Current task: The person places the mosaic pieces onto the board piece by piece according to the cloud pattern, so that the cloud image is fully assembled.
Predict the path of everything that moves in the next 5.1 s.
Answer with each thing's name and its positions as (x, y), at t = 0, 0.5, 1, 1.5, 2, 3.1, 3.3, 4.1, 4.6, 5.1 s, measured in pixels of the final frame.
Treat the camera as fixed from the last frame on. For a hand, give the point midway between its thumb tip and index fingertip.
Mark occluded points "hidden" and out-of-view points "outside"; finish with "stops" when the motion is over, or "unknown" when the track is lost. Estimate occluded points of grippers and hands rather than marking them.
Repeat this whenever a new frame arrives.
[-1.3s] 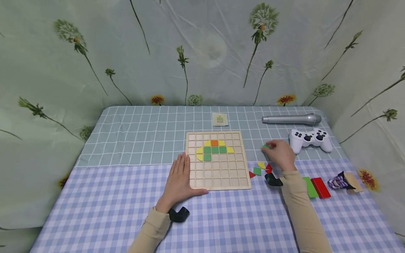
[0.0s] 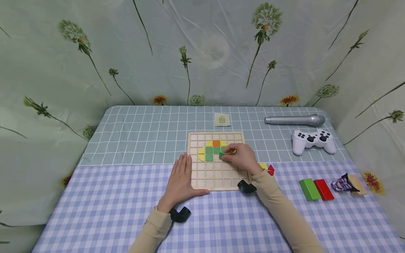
green square mosaic tile: (259, 171) (259, 171) (260, 171) (260, 171) (259, 171) (224, 158) stops
yellow quarter-circle mosaic tile: (263, 166) (263, 166) (263, 166) (263, 166) (263, 166) (263, 166) (263, 166) (262, 164) (260, 163) (254, 162)
right hand: (222, 157) (216, 157) (231, 158) (258, 173) (257, 172) (223, 157) (225, 158) (264, 168) (261, 165) (253, 164)

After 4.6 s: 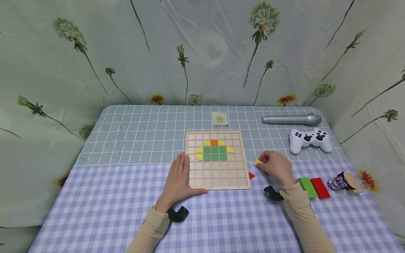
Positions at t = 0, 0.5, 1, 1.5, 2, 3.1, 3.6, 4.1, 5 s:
yellow quarter-circle mosaic tile: (258, 162) (252, 161) (240, 153) (233, 156) stops
red triangle mosaic tile: (251, 176) (251, 176) (251, 176) (251, 176) (251, 176) (251, 175) (252, 172) (252, 170) (219, 163)
right hand: (258, 164) (251, 163) (237, 157) (233, 158) (230, 156) (249, 176) (252, 173) (250, 174) (218, 165)

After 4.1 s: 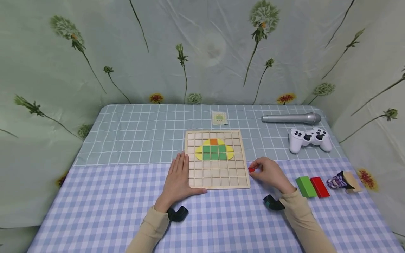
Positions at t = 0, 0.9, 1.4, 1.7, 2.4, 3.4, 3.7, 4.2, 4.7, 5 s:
red triangle mosaic tile: (251, 169) (219, 162) (207, 166) stops
red triangle mosaic tile: hidden (267, 167) (267, 167) (267, 167) hidden (262, 161) (242, 159) (217, 163) (216, 166) (215, 166)
right hand: (250, 173) (217, 165) (204, 165) (204, 165) (259, 160) (259, 163) (240, 162) (215, 166) (213, 167) (224, 166)

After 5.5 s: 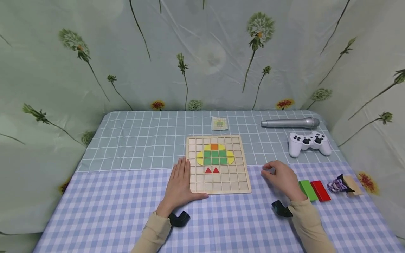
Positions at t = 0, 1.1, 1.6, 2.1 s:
red triangle mosaic tile: hidden (266, 175) (242, 167) (226, 168)
right hand: (262, 172) (264, 178) (242, 170) (225, 171)

